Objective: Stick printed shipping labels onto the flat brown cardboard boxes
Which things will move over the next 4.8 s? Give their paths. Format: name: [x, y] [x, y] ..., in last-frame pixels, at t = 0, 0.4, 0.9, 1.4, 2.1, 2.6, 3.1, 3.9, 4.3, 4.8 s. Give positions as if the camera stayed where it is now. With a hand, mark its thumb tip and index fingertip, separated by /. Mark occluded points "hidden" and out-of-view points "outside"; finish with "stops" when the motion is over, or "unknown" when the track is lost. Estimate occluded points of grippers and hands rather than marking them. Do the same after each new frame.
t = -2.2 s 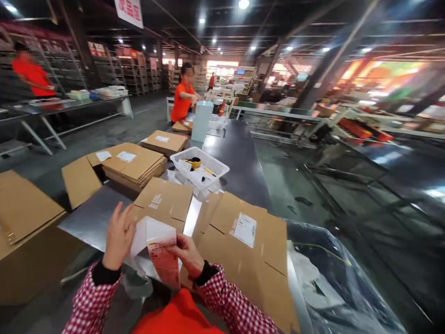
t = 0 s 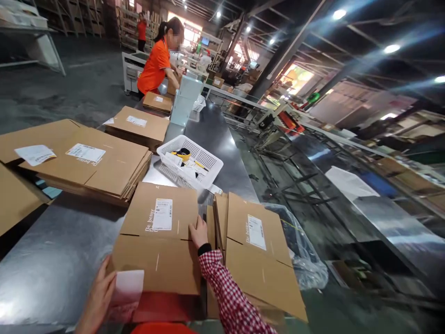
strip of shipping labels on backing paper: [127, 292] [154, 312] [147, 325] [138, 302] [136, 300] [134, 295] [136, 300] [139, 323] [133, 308] [136, 292]
flat brown cardboard box: [159, 239] [250, 250] [256, 256] [256, 256] [256, 256] [256, 256] [256, 256] hidden hidden hidden
flat brown cardboard box: hidden [159, 239] [159, 239] [159, 239] [159, 239] [162, 237] [178, 242] [249, 253] stops
white printed shipping label: [163, 214] [243, 225] [243, 232] [243, 232] [243, 232] [243, 232] [243, 232] hidden hidden hidden
white printed shipping label: hidden hidden [143, 298] [143, 279] [166, 218] [165, 217] [184, 213] [236, 228] stops
white printed shipping label: hidden hidden hidden hidden hidden hidden hidden [137, 296] [138, 281] [167, 216]
left hand: [116, 274]/[121, 269] [133, 306]/[142, 297] [123, 298]/[116, 265] [137, 279]/[131, 265] [128, 278]/[132, 279] [122, 275]/[127, 274] [119, 282]/[128, 270] [125, 298]/[119, 265] [132, 279]/[128, 265] [121, 288]/[125, 288]
right hand: [194, 223]/[197, 212] [275, 228]/[274, 222] [155, 313]/[152, 310] [148, 277]/[149, 276] [164, 214]/[168, 202] [176, 211]/[185, 205] [223, 227]/[226, 212] [144, 311]/[135, 307] [142, 278]/[141, 280] [168, 208]/[171, 203]

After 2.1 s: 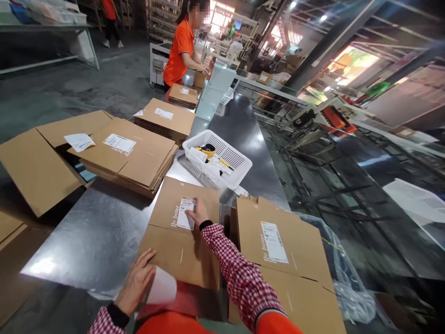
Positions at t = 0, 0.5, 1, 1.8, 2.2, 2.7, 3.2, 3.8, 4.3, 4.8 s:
strip of shipping labels on backing paper: [160, 289] [158, 284] [163, 292] [171, 319] [164, 301] [161, 283] [158, 291] [147, 280] outside [185, 322]
flat brown cardboard box: [183, 234] [183, 232] [201, 241] [281, 267] [281, 267] [281, 267] [281, 267] [281, 267] hidden hidden
flat brown cardboard box: hidden hidden hidden [182, 231] [182, 231] [182, 231] [182, 231] [178, 236] [284, 271] [284, 271]
white printed shipping label: [186, 213] [186, 213] [208, 212] [267, 238] [267, 238] [267, 238] [267, 238] [267, 238] hidden hidden
white printed shipping label: hidden hidden hidden [162, 287] [162, 272] [189, 212] [183, 209] [181, 209] [271, 242] [271, 242]
left hand: [153, 268]/[157, 269] [148, 263]/[152, 263] [149, 271]/[155, 261] [159, 292]/[152, 258] [163, 273]/[157, 257] [148, 276]/[151, 277] [152, 271]/[154, 277] [137, 258]/[140, 254] outside/[195, 328] [175, 301]/[169, 278]
right hand: [188, 210]/[192, 198] [200, 209]/[209, 204] [254, 235]/[257, 219] [176, 309]/[166, 302] [172, 274]/[170, 274] [193, 206]/[196, 201] [179, 211]/[186, 197] [214, 225]/[217, 214] [291, 274]/[278, 243] [188, 308]/[180, 298]

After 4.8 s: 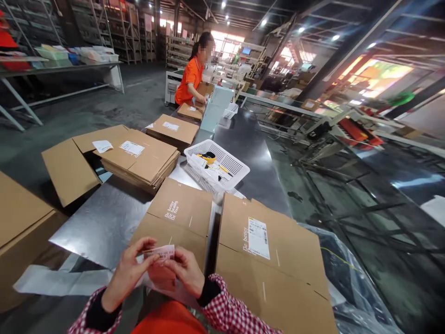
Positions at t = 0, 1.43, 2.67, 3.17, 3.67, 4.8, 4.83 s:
strip of shipping labels on backing paper: [161, 271] [151, 257] [150, 244] [153, 257] [150, 256] [149, 263] [148, 263]
flat brown cardboard box: [175, 225] [175, 225] hidden [283, 268] stops
white printed shipping label: [161, 259] [182, 212] hidden [273, 236] stops
white printed shipping label: hidden hidden [152, 242] [154, 255] [152, 252] [182, 201] [182, 201]
left hand: [155, 253]/[155, 241] [143, 248]/[145, 253] [143, 246]/[150, 239] [140, 251]/[145, 241] [156, 235]/[150, 244] [150, 248]/[149, 256] [150, 248]/[150, 256]
right hand: [164, 260]/[161, 257] [181, 204]/[186, 195] unknown

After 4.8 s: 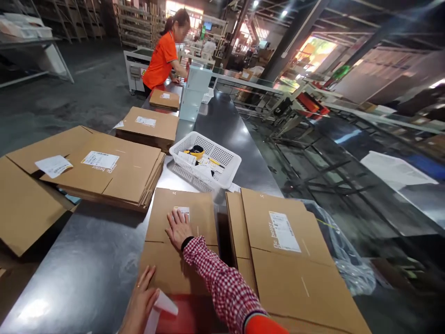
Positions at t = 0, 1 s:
flat brown cardboard box: [179, 241] [238, 272]
white printed shipping label: [182, 215] [223, 225]
left hand: [157, 289]/[159, 296] [147, 296]/[152, 281]

